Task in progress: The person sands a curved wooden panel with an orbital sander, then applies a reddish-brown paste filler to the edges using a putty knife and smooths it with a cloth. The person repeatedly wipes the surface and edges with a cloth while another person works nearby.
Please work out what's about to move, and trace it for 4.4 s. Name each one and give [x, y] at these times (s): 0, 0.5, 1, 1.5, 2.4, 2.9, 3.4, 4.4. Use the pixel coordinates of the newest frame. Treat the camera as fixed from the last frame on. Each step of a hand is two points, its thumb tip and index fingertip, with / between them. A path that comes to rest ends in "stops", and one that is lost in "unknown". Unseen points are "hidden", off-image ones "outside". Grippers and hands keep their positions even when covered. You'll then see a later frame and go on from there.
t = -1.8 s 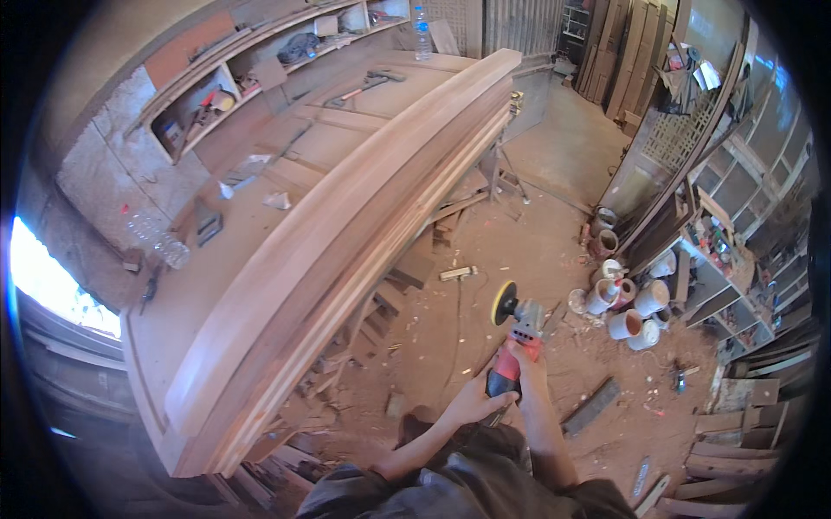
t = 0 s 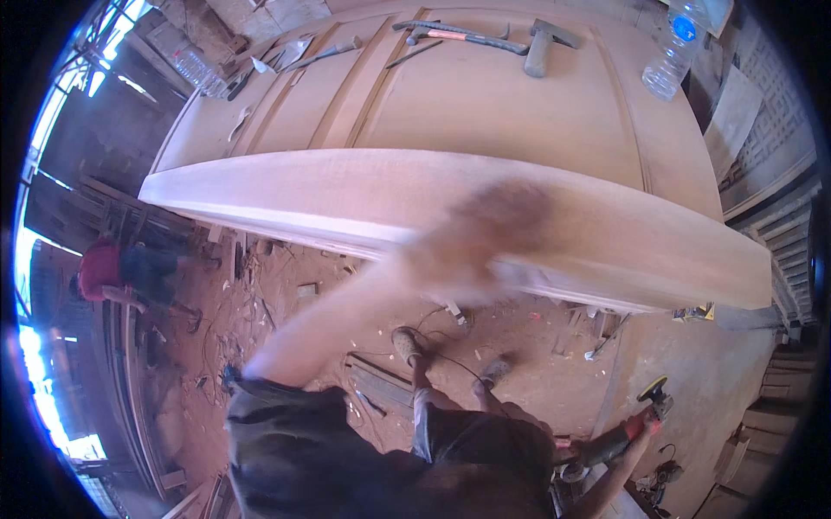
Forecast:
red and black disc sander: [626, 429] [625, 415] [612, 458] [611, 465] [689, 403] [717, 397] [785, 315] [774, 283]
left hand: [528, 275]/[544, 205] [588, 238]/[601, 177] [678, 242]/[696, 208] [702, 300]/[701, 263] [720, 380]/[737, 334] [516, 362]/[489, 308] [777, 332]/[783, 343] [777, 303]/[787, 311]
right hand: [655, 418]/[644, 414] [646, 410]/[638, 404] [628, 457]/[627, 449] [634, 463]/[634, 457] [707, 392]/[702, 386] [731, 388]/[728, 381] [791, 298]/[794, 275] [764, 256]/[767, 228]

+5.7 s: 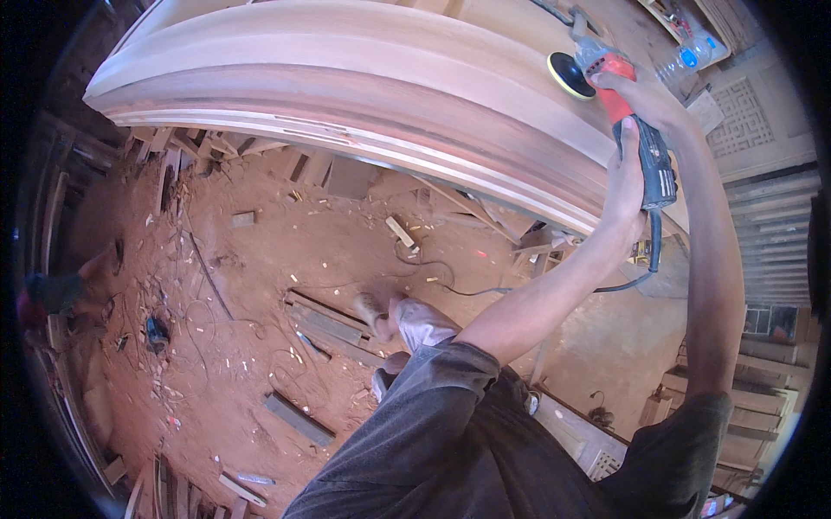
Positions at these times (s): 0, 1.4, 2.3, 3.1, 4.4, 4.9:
red and black disc sander: [623, 110] [229, 16] [120, 51] [85, 83] [188, 402] [348, 430]
left hand: [624, 118]/[650, 138] [194, 28]/[224, 18] [102, 67]/[114, 56] [73, 95]/[80, 86] [108, 117]/[121, 119] [254, 250]/[267, 258]
right hand: [598, 83]/[612, 72] [216, 10]/outside [120, 49]/[147, 25] [91, 70]/[96, 69] [189, 418]/[215, 414] [366, 450]/[381, 426]

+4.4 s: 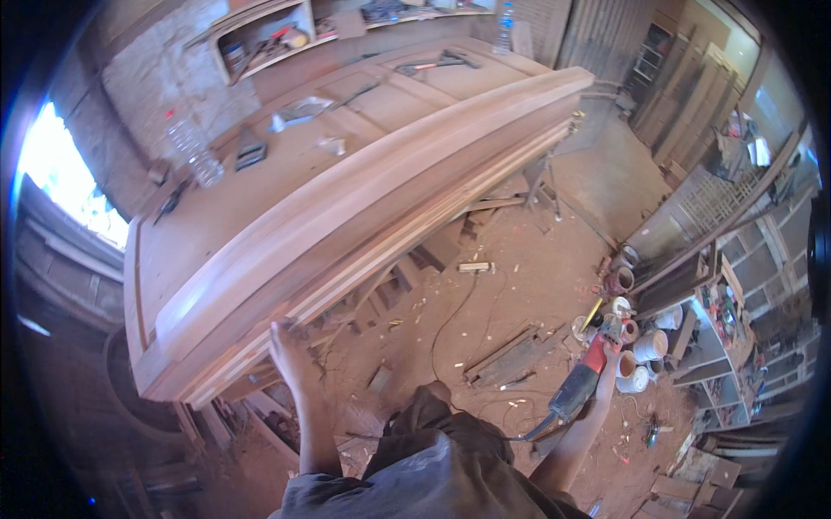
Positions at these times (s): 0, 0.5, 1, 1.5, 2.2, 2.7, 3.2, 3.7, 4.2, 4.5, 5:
red and black disc sander: [592, 359] [621, 236] [608, 124] [608, 82] [596, 76] [587, 78] [568, 82] [537, 90] [500, 104] [477, 115] [421, 147]
left hand: [273, 323]/[290, 317] [525, 234]/[526, 239] [606, 122]/[613, 136] [611, 83]/[620, 88] [603, 76]/[609, 80] [595, 79]/[601, 82] [578, 82]/[586, 85] [548, 90]/[557, 91] [512, 103]/[524, 101] [489, 112]/[503, 110] [427, 150]/[450, 144]
right hand: [610, 338]/[605, 330] [631, 221]/[621, 223] [605, 109]/[606, 111] [601, 77]/[598, 76] [588, 72]/[584, 70] [578, 75]/[572, 72] [558, 78]/[555, 75] [523, 88]/[520, 84] [482, 104]/[478, 96] [458, 116]/[457, 105] [397, 147]/[408, 132]

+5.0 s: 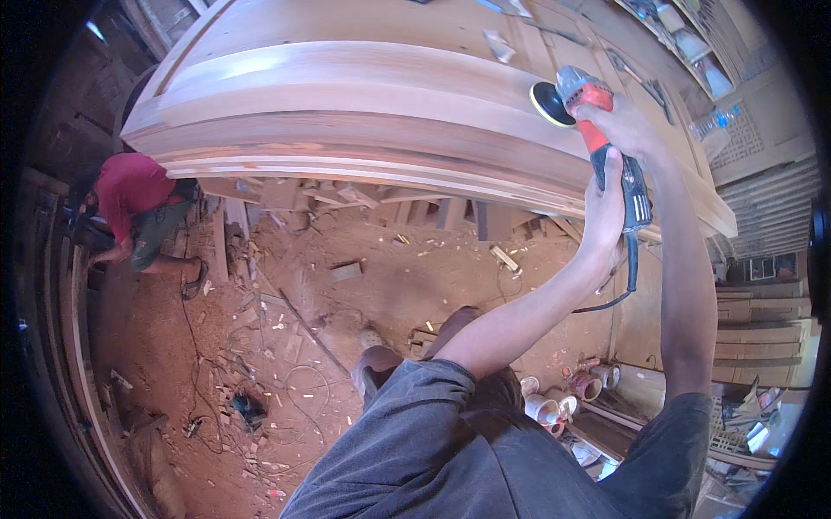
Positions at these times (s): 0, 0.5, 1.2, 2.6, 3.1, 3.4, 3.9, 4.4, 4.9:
red and black disc sander: [600, 138] [363, 76] [163, 109] [389, 437] [386, 382] [389, 361] [386, 358] [423, 397] [503, 390]
left hand: [609, 148]/[630, 168] [342, 81]/[398, 93] [141, 126]/[169, 118] [251, 91]/[270, 60] [234, 93]/[255, 54] [201, 29]/[206, 20] [327, 84]/[365, 58] [500, 83]/[518, 74] [532, 96]/[545, 79]
right hand: [577, 112]/[594, 111] [331, 61]/[395, 41] [151, 109]/[193, 79] [393, 432]/[417, 433] [395, 369]/[419, 371] [397, 344]/[419, 349] [399, 344]/[417, 345] [442, 387]/[448, 388] [520, 385]/[520, 391]

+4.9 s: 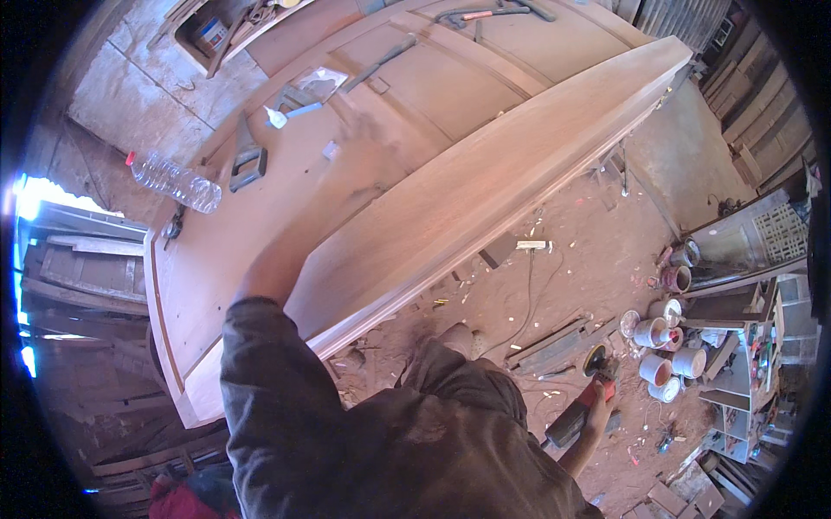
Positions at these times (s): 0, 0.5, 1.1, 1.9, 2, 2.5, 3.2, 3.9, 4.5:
red and black disc sander: [587, 396] [619, 361] [669, 301] [712, 242] [716, 238] [723, 151] [709, 88] [679, 95] [656, 116]
left hand: [416, 169]/[413, 136] [579, 110]/[579, 83] [643, 51]/[631, 31] [646, 20]/[634, 11] [670, 0]/outside [739, 130]/[736, 128] [717, 103]/[708, 107] [693, 116]/[674, 112] [666, 162]/[653, 168]
right hand: [597, 387]/[604, 382] [633, 342]/[632, 345] [685, 280]/[680, 286] [723, 229]/[716, 233] [726, 223]/[720, 229] [725, 142]/[721, 149] [701, 81]/[692, 86] [665, 99]/[659, 98] [631, 100]/[629, 96]

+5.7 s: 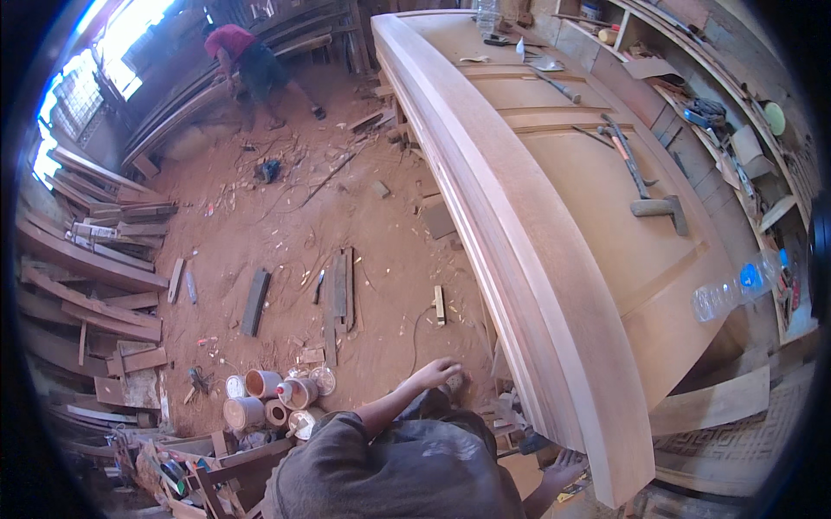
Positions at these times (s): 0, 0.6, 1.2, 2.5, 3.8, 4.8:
left hand: [459, 368]/[458, 367] [375, 401]/[369, 402] [371, 373]/[366, 376] [340, 314]/[344, 321] [291, 312]/[296, 319] [309, 207]/[313, 215]
right hand: [592, 456]/[581, 452] [646, 514]/[653, 503] [583, 392]/[617, 362] [539, 201]/[545, 203] [479, 137]/[491, 116] [412, 55]/[417, 40]

